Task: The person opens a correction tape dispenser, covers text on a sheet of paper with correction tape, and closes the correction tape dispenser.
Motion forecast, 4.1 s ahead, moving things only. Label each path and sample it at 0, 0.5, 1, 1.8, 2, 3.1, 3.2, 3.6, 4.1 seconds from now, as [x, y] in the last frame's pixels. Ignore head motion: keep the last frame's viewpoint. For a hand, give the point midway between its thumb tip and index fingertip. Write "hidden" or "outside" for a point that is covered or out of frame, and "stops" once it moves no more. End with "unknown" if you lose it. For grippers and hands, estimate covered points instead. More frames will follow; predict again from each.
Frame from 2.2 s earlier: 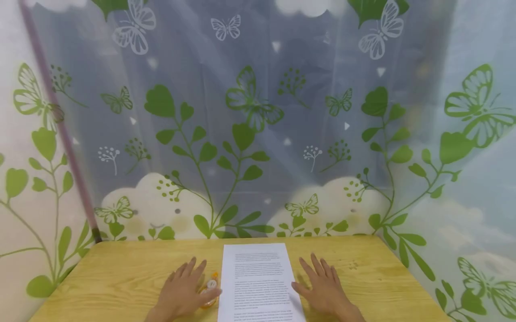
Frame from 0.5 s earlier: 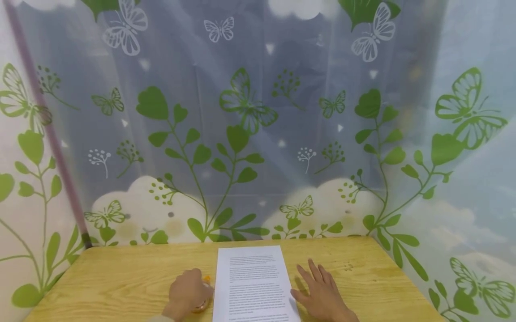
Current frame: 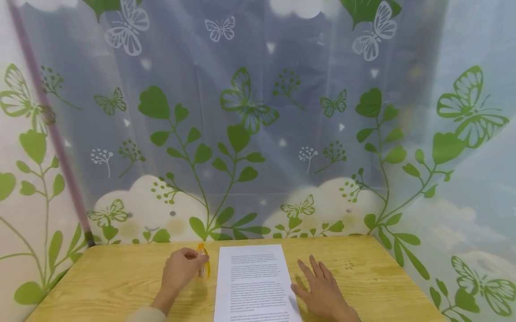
orange and clear correction tape dispenser: [204, 260] [214, 256] [232, 259] [259, 270] [260, 272] [266, 267] [264, 265] [268, 263] [269, 262]
left hand: [208, 253] [215, 244] [230, 248] [255, 260] [259, 262] [255, 260] [250, 256] [239, 247] [244, 247]
right hand: [293, 267] [291, 260] [285, 257] [268, 254] [267, 255] [268, 254] [270, 251] [274, 248] [274, 247]

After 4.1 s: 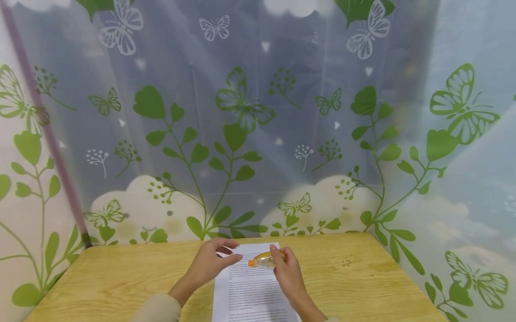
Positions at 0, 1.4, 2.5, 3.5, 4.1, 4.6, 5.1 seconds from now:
orange and clear correction tape dispenser: [266, 260] [262, 263] [263, 267] [272, 274] [272, 277] [270, 271] [249, 268]
left hand: [241, 246] [247, 268] [241, 268] [224, 267] [228, 260] stops
right hand: [271, 245] [269, 250] [271, 252] [280, 259] [279, 262] [276, 256] [247, 255]

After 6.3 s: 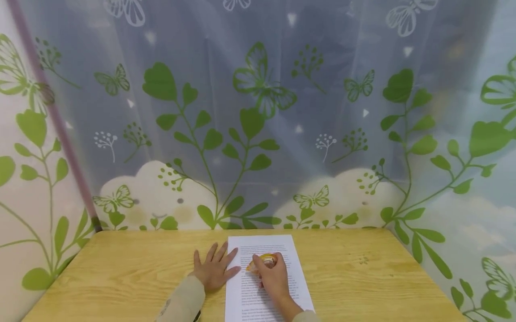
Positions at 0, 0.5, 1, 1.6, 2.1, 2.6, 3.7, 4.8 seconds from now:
orange and clear correction tape dispenser: [263, 262] [259, 264] [257, 265] [256, 263] [259, 263] [265, 263] [284, 262] [305, 262]
right hand: [259, 250] [254, 255] [252, 255] [250, 256] [254, 257] [260, 256] [278, 256] [298, 254]

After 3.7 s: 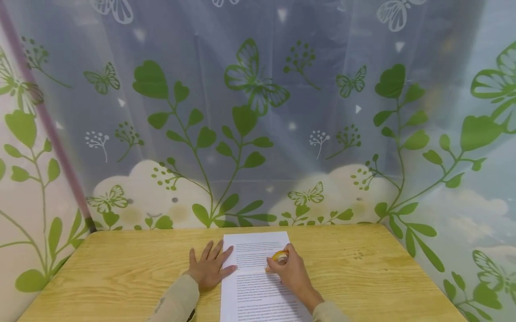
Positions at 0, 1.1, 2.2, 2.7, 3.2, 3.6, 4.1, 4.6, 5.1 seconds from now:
orange and clear correction tape dispenser: [279, 259] [300, 258] [304, 255] [272, 258] [253, 264] [253, 264] [251, 265] [250, 264] [254, 263]
right hand: [273, 253] [293, 251] [298, 242] [267, 246] [247, 255] stops

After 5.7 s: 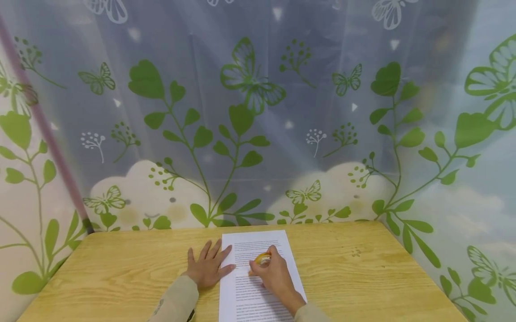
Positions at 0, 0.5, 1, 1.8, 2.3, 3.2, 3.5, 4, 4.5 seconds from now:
orange and clear correction tape dispenser: [262, 260] [268, 260] [275, 259] [293, 258] [298, 258] [312, 255] [286, 256] [254, 263] [251, 265]
right hand: [257, 255] [262, 254] [271, 254] [285, 252] [290, 252] [307, 240] [282, 244] [248, 255] [244, 258]

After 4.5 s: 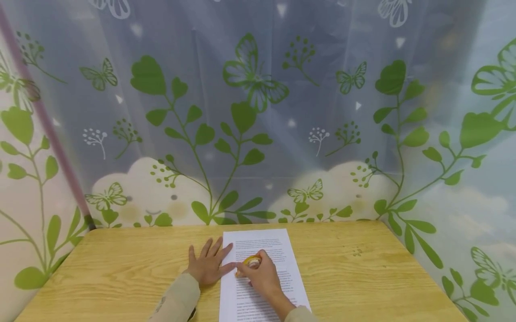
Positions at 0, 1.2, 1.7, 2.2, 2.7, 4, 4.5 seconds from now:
orange and clear correction tape dispenser: [252, 263] [258, 261] [268, 260] [283, 260] [292, 259] [302, 259] [309, 256]
right hand: [245, 256] [252, 257] [263, 256] [277, 255] [285, 254] [294, 254] [303, 243]

